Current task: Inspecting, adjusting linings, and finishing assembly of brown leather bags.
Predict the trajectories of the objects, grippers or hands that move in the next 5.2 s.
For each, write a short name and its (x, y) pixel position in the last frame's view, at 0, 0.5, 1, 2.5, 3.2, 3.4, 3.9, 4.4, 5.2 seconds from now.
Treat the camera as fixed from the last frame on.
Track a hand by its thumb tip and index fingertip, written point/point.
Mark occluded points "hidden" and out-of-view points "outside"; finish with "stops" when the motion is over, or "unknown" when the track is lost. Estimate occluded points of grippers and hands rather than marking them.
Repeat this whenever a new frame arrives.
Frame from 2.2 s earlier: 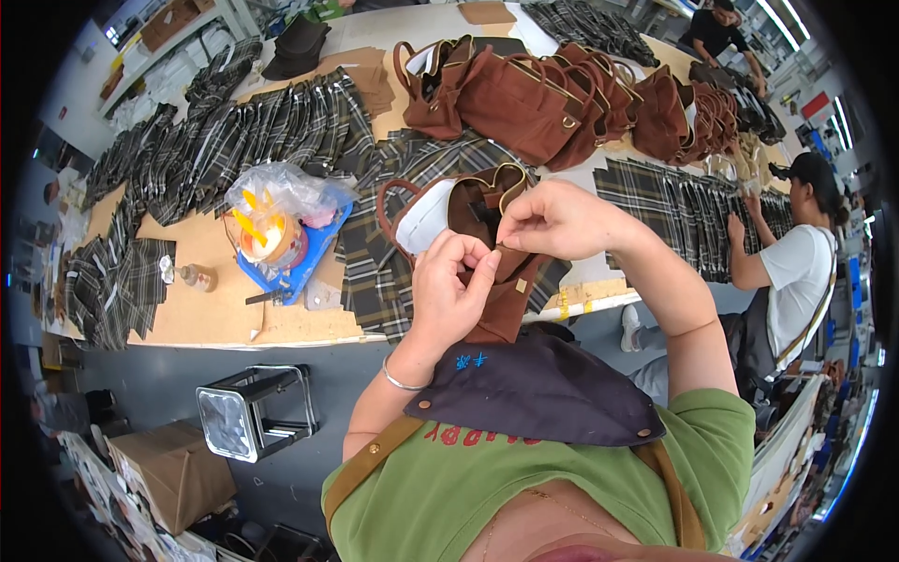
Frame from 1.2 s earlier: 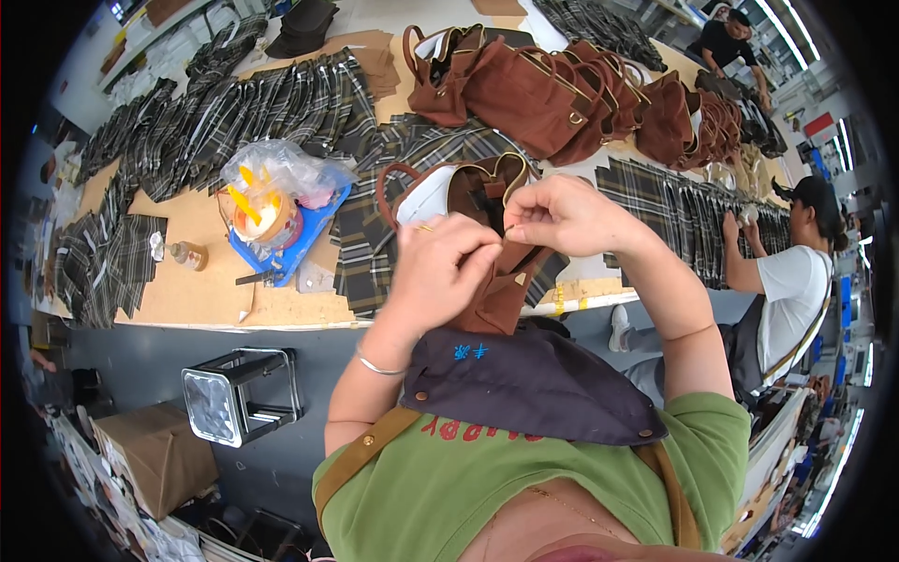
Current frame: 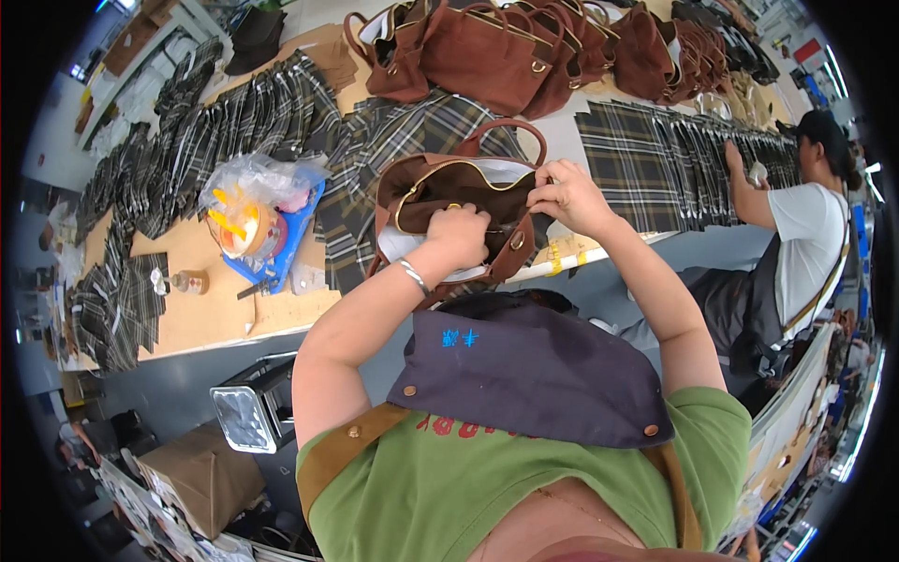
brown leather handbag: (457, 218) (462, 223) (459, 222) (448, 240) (445, 233) (447, 232) (447, 232) (446, 235) (444, 239)
left hand: (480, 246)/(475, 226) (469, 214)/(461, 208) (467, 270)/(470, 251) (435, 250)/(419, 236) (438, 249)/(421, 239) (439, 249)/(423, 239) (417, 239)/(411, 227) (426, 230)/(413, 227) (435, 223)/(417, 226)
right hand: (535, 214)/(533, 204) (489, 240)/(484, 211) (492, 237)/(487, 234) (465, 234)/(461, 232) (467, 238)/(461, 238) (466, 238)/(463, 237) (457, 224)/(454, 221) (457, 218)/(453, 215) (463, 221)/(457, 219)

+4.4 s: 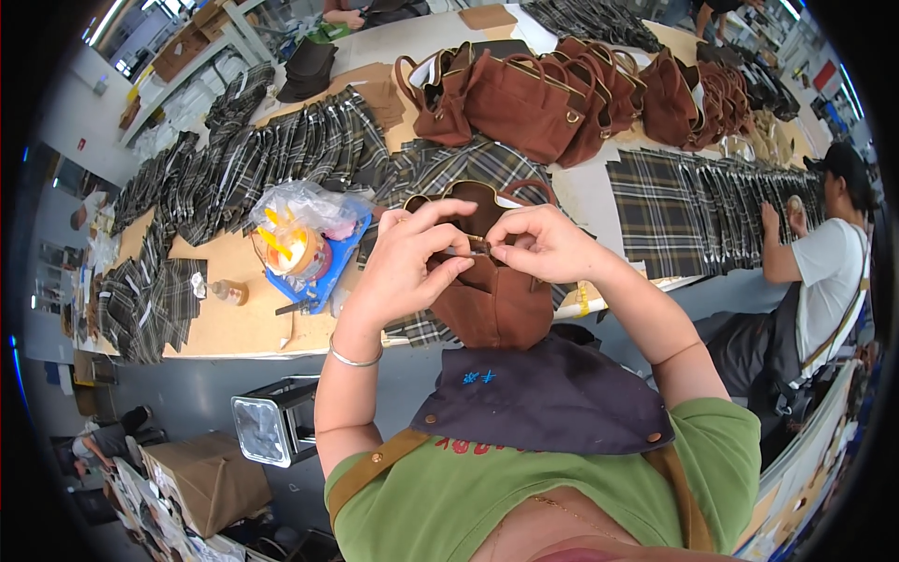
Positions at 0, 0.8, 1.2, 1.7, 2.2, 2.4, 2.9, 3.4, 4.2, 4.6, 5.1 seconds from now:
brown leather handbag: (485, 270) (482, 274) (483, 275) (484, 271) (483, 265) (483, 264) (482, 268) (468, 274) (499, 260) stops
left hand: (467, 264)/(456, 260) (475, 259)/(459, 260) (479, 263)/(463, 261) (477, 255)/(469, 253) (467, 267)/(471, 263) (468, 270)/(470, 265) (449, 277)/(452, 270) (436, 281)/(450, 249) (483, 292)/(481, 277) (485, 292)/(481, 283) (477, 292)/(478, 282)
right hand: (495, 256)/(491, 253) (500, 258)/(494, 257) (501, 263)/(494, 260) (498, 263)/(494, 259) (483, 282)/(489, 278) (483, 284)/(489, 279) (516, 292)/(516, 247) (501, 306)/(500, 267) (523, 272)/(523, 274) (527, 272)/(521, 274) (540, 290)/(528, 283)

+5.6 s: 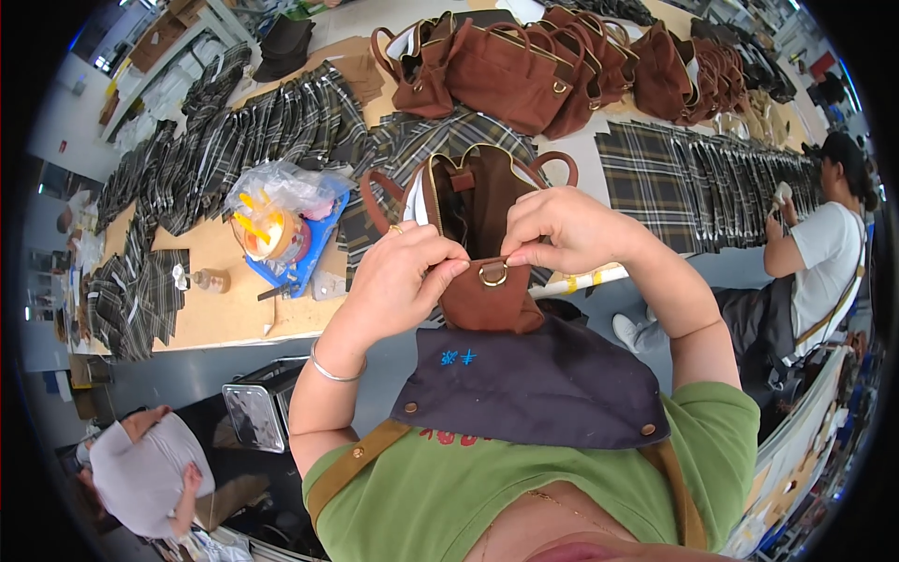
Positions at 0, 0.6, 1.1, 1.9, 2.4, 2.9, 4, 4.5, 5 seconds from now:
brown leather handbag: (478, 239) (479, 244) (473, 236) (474, 233) (487, 192) (456, 199) (632, 221) (603, 222) (497, 179)
left hand: (459, 267)/(457, 260) (459, 270)/(457, 264) (486, 269)/(477, 266) (445, 242)/(424, 206) (550, 284)/(547, 242) (551, 282)/(551, 245) (599, 288)/(605, 267) (584, 301)/(582, 287) (522, 266)/(507, 238)
right hand: (518, 263)/(512, 258) (520, 253)/(517, 252) (509, 259)/(512, 256) (521, 164)/(514, 152) (551, 215)/(539, 139) (555, 231)/(526, 154) (621, 245)/(631, 205) (597, 258)/(603, 216) (501, 216)/(498, 164)

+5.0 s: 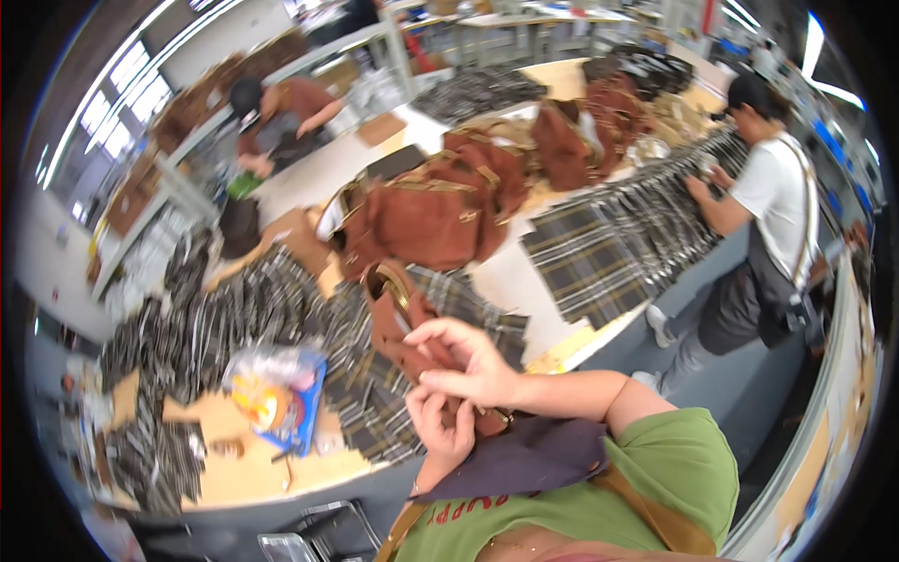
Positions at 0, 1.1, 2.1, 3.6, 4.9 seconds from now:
brown leather handbag: (419, 344) (315, 273) (311, 275) (309, 270) (267, 217)
brown leather handbag: (354, 232) (374, 230) (358, 251) (345, 265) (327, 195)
bunch of brown leather handbags: (438, 208) (438, 208) (438, 208) (464, 209) (434, 191)
left hand: (468, 401)/(447, 385) (306, 278)/(299, 257) (316, 241)/(315, 246) (298, 263)/(302, 267) (310, 205)/(312, 198)
right hand: (425, 377)/(410, 337) (369, 215)/(389, 195) (389, 223)/(384, 196) (488, 173)/(497, 137) (464, 144)/(502, 113)

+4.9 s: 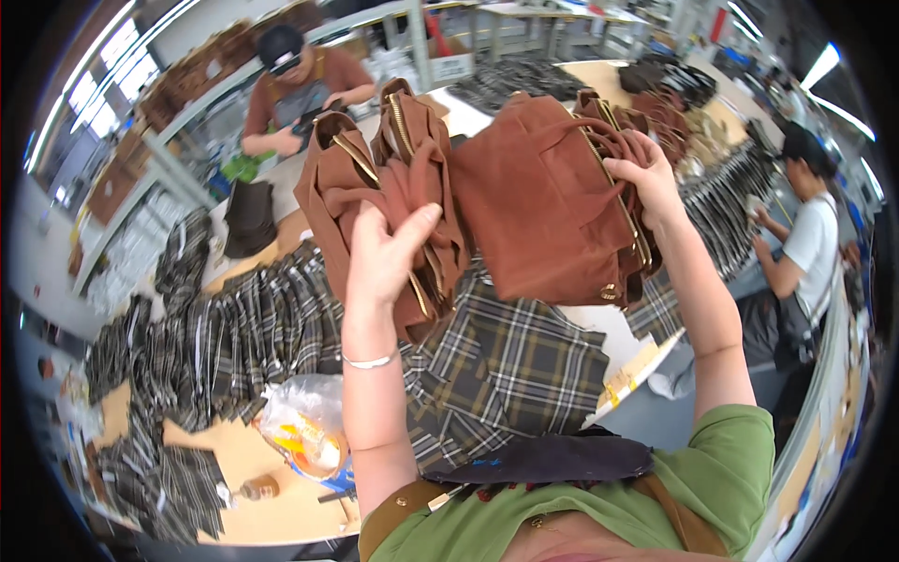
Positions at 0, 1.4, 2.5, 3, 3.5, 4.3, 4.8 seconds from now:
brown leather handbag: (358, 218) (756, 409) (750, 454) (743, 470) (771, 460) (798, 353) (803, 336)
bunch of brown leather handbags: (555, 204) (757, 409) (747, 460) (740, 476) (768, 468) (799, 335) (805, 304)
bunch of brown leather handbags: (657, 126) (657, 126) (636, 155) (629, 147) (628, 145) (630, 137) (616, 150)
left hand: (437, 210)/(428, 198) (739, 475)/(757, 458) (675, 168)/(650, 148) (654, 129)/(649, 126) (664, 126)/(640, 127) (666, 131)/(636, 129) (647, 137)/(633, 140)
right hand: (606, 161)/(627, 132) (760, 457)/(765, 456) (762, 486)/(753, 480) (755, 505)/(747, 500) (763, 442)/(751, 438) (698, 231)/(681, 233) (673, 139)/(650, 141)

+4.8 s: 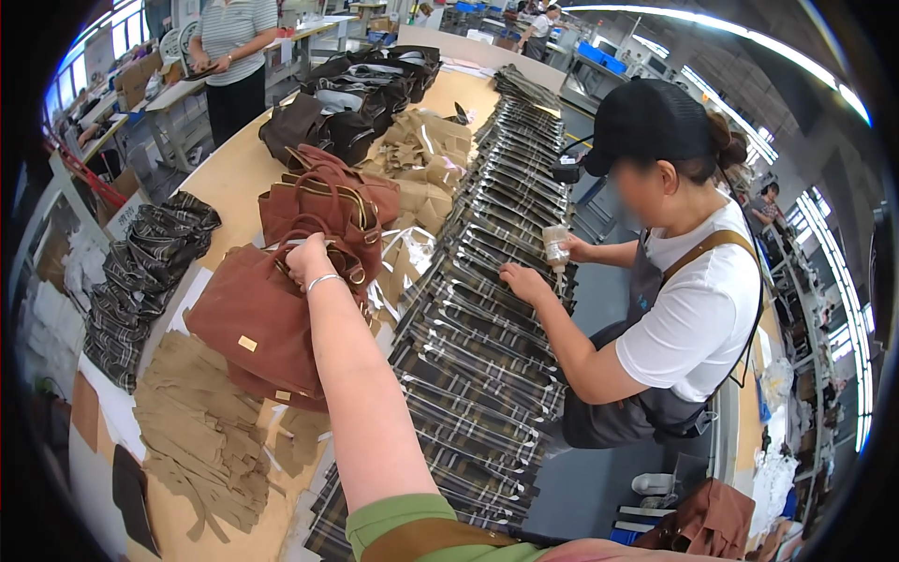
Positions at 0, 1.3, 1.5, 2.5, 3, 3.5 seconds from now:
brown leather handbag: (702, 523) (676, 477) (685, 461) (707, 421) (702, 430) (722, 421)
bunch of brown leather handbags: (702, 523) (676, 477) (685, 461) (707, 421) (702, 430) (722, 421)
bunch of brown leather handbags: (267, 320) (181, 416) (211, 415) (251, 301) (244, 239) (269, 220)
left hand: (319, 236)/(301, 252) (131, 264)/(140, 249) (173, 259)/(182, 266) (288, 216)/(283, 221) (299, 164)/(278, 177) (318, 175)/(304, 182)
right hand: (352, 235)/(319, 254) (619, 356)/(599, 351) (594, 319)/(575, 313) (536, 284)/(527, 280) (539, 290)/(530, 288) (571, 301)/(566, 295)

